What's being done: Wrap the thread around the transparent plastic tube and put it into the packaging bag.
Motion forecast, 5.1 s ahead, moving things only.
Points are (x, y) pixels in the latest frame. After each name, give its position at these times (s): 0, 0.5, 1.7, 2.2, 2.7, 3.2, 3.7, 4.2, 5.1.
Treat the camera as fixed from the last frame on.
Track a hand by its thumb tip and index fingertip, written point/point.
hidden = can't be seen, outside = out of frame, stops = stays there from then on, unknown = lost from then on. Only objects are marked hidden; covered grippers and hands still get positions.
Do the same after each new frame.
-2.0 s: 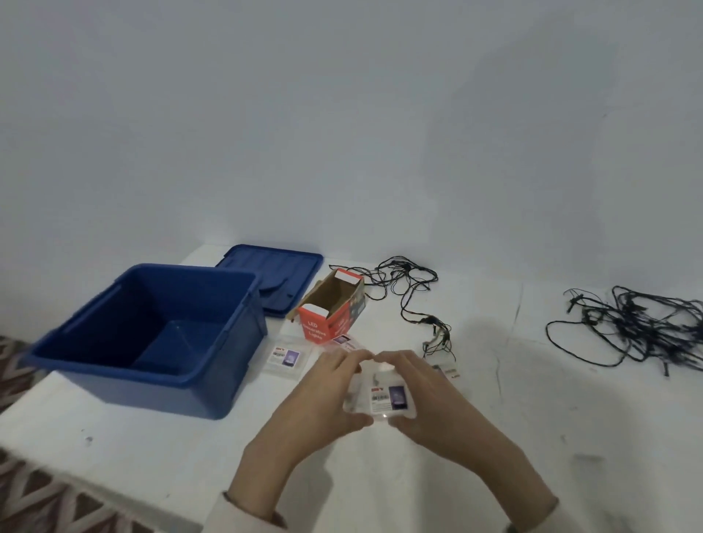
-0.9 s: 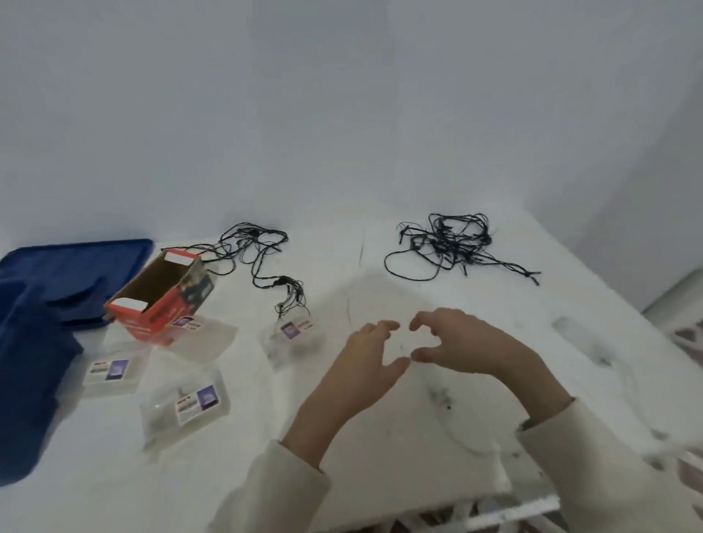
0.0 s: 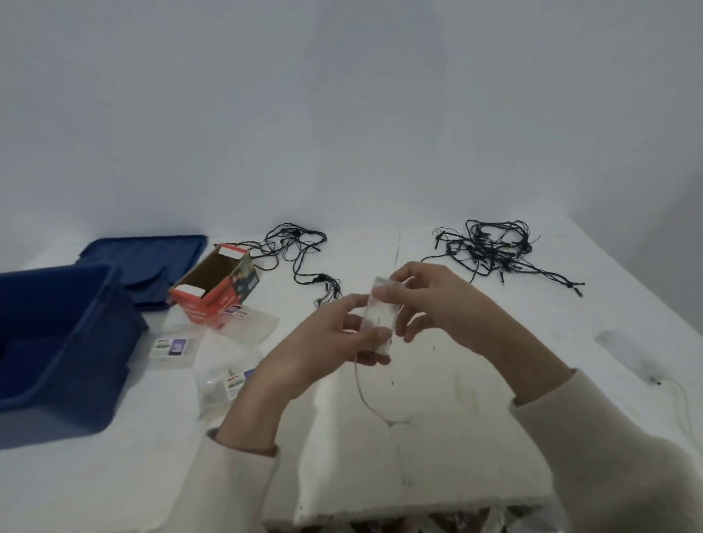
transparent plastic tube with thread: (380, 316) (357, 161) (334, 70) (379, 34) (351, 58) (354, 73) (330, 130) (355, 100) (312, 122)
left hand: (389, 331)/(391, 304) (313, 188)/(339, 185) (333, 91)/(333, 126) (332, 149)/(357, 152) (328, 110)/(351, 106) (325, 135)/(338, 144) (324, 128)/(344, 109) (357, 183)/(375, 178) (314, 191)/(332, 175)
right hand: (374, 290)/(384, 293) (385, 151)/(352, 164) (343, 87)/(326, 72) (388, 55)/(384, 25) (378, 74)/(356, 68) (353, 97)/(352, 70) (352, 162)/(344, 126) (362, 116)/(361, 106) (325, 139)/(324, 121)

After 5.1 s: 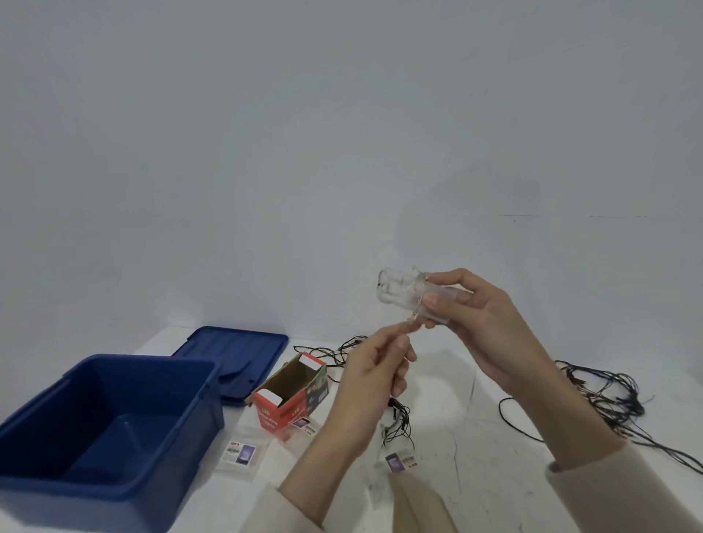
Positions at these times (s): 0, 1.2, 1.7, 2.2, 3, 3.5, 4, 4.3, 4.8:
transparent plastic tube with thread: (417, 295) (461, 284) (455, 245) (443, 269) (438, 296) (436, 307) (416, 336) (383, 384) (328, 465)
left hand: (406, 339)/(424, 327) (443, 263)/(441, 264) (442, 332)/(464, 345) (446, 280)/(382, 229) (444, 270)/(449, 271) (424, 302)/(434, 298) (417, 363)/(423, 354) (395, 375)/(392, 378) (328, 421)/(327, 420)
right hand: (423, 301)/(424, 287) (472, 284)/(456, 277) (463, 244)/(453, 242) (449, 268)/(441, 264) (436, 297)/(431, 288) (460, 314)/(432, 301) (422, 338)/(418, 331) (388, 387)/(379, 375) (323, 472)/(331, 459)

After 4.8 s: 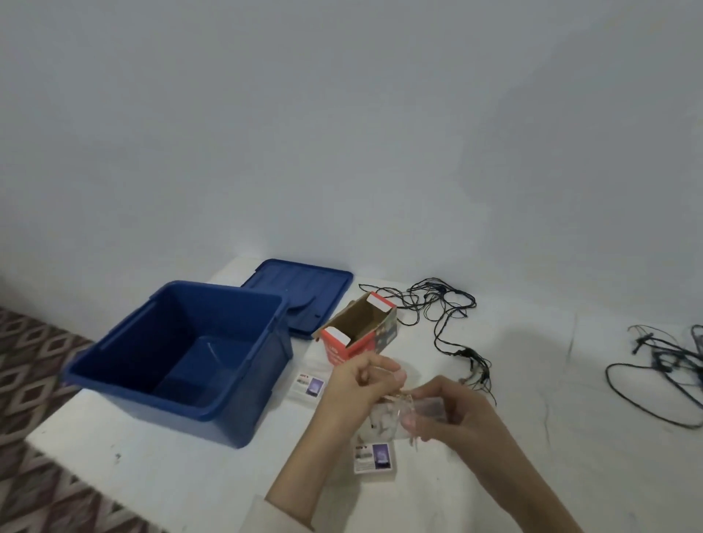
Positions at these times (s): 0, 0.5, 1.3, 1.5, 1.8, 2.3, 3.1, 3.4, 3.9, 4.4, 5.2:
clear packaging bag with purple label: (308, 386) (316, 384) (410, 394) (473, 407) (491, 410) (510, 428) (496, 429) (484, 419) (480, 410) (481, 413) (474, 409)
transparent plastic tube with thread: (404, 418) (373, 402) (467, 347) (508, 357) (524, 371) (510, 400) (502, 409) (492, 410) (493, 408) (499, 415) (493, 423)
left hand: (403, 371)/(401, 369) (330, 391)/(312, 360) (458, 408)/(405, 308) (500, 419)/(467, 309) (466, 315)/(420, 280) (467, 332)/(453, 309) (488, 330)/(465, 315) (471, 329)/(465, 332) (454, 327)/(460, 319) (456, 328)/(475, 339) (472, 334)/(442, 298)
right hand: (400, 427)/(408, 413) (373, 408)/(383, 403) (454, 341)/(474, 343) (481, 348)/(499, 351) (509, 365)/(518, 366) (511, 386)/(515, 378) (514, 409)/(529, 369) (544, 414)/(525, 410) (564, 419)/(532, 374) (521, 429)/(507, 403) (532, 441)/(497, 389)

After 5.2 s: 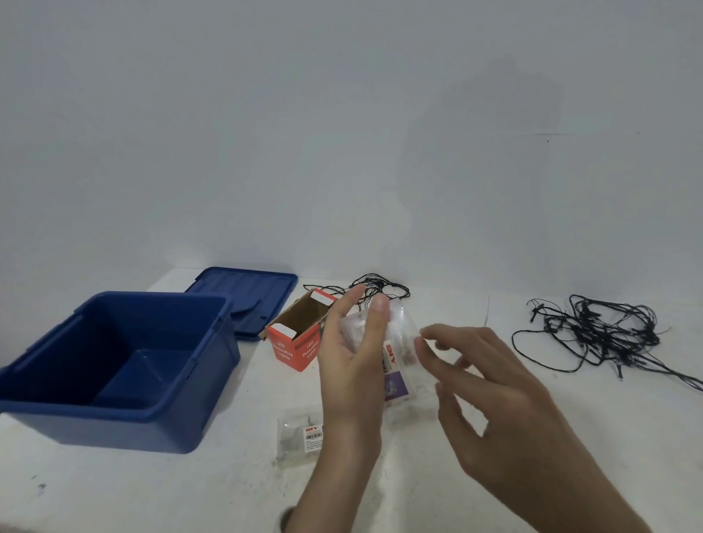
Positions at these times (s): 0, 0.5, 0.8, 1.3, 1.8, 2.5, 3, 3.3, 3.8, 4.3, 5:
clear packaging bag with purple label: (395, 357) (384, 354) (363, 352) (324, 372) (290, 386) (292, 383) (278, 385) stops
transparent plastic tube with thread: (398, 347) (384, 348) (361, 345) (316, 370) (284, 385) (286, 382) (273, 391) stops
transparent plastic tube with thread: hidden hidden hidden hidden hidden hidden outside outside outside (626, 357) (465, 423)
left hand: (386, 292)/(367, 272) (362, 288)/(358, 287) (328, 305)/(345, 302) (320, 392)/(319, 333) (293, 396)/(275, 366) (305, 390)/(292, 361) (505, 381)/(505, 353) outside outside (558, 388)/(564, 381) (451, 443)/(451, 416)
right hand: (441, 378)/(414, 342) (409, 356)/(404, 299) (332, 384)/(368, 297) (316, 395)/(299, 322) (296, 388)/(287, 348) (288, 385)/(284, 352) (516, 379)/(501, 362) outside outside (556, 335)/(557, 343) (459, 398)/(459, 374)

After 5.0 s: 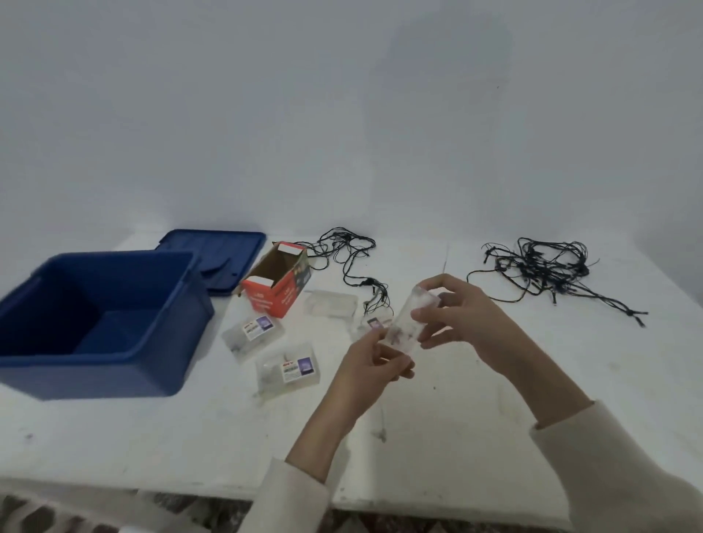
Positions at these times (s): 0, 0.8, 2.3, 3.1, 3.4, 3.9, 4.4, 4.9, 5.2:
transparent plastic tube with thread: (410, 320) (478, 254) outside outside outside (659, 41) outside (573, 5) (533, 73)
left hand: (408, 357)/(408, 335) (422, 313)/(438, 307) outside (490, 12)/(511, 19) (540, 68)/(546, 38) (551, 45)/(552, 62) (528, 105)/(538, 90) (473, 124)/(487, 129) (517, 39)/(514, 57)
right hand: (414, 318)/(414, 299) (459, 254)/(474, 244) outside outside outside (568, 128)/(546, 111) (582, 40)/(548, 44) (524, 72)/(541, 37) (488, 139)/(482, 108)

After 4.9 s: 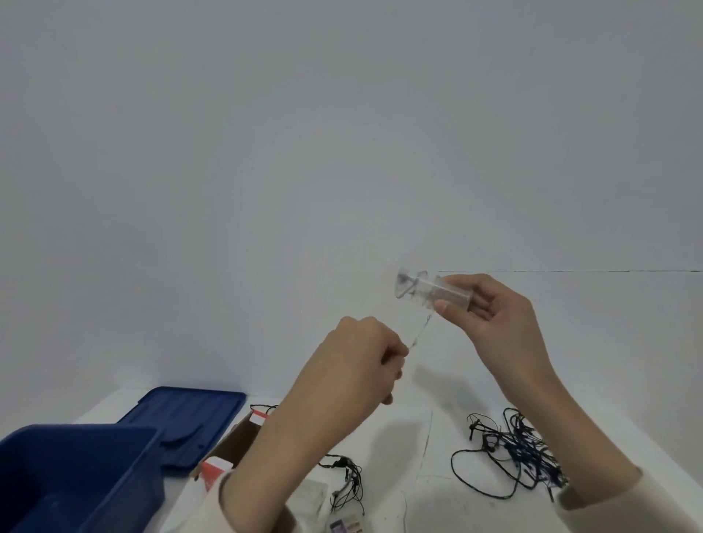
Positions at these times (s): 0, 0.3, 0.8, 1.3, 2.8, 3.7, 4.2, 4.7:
clear packaging bag with purple label: (309, 502) (309, 502) hidden hidden (303, 476) (375, 440) (375, 455) (391, 463)
transparent plastic tube with thread: (434, 291) (402, 346) (399, 366) (381, 397) (348, 450) (418, 426) (410, 441) (422, 450)
left hand: (395, 345)/(412, 345) (411, 295)/(418, 300) (387, 372)/(400, 377) (385, 420)/(374, 398) (318, 481)/(303, 446) (377, 437)/(377, 431) (366, 427)/(378, 418) (369, 422)/(387, 409)
right hand: (435, 303)/(440, 283) (409, 357)/(400, 334) (414, 375)/(392, 364) (386, 410)/(384, 395) (346, 457)/(354, 446) (420, 442)/(430, 431) (407, 452)/(415, 440) (420, 463)/(428, 457)

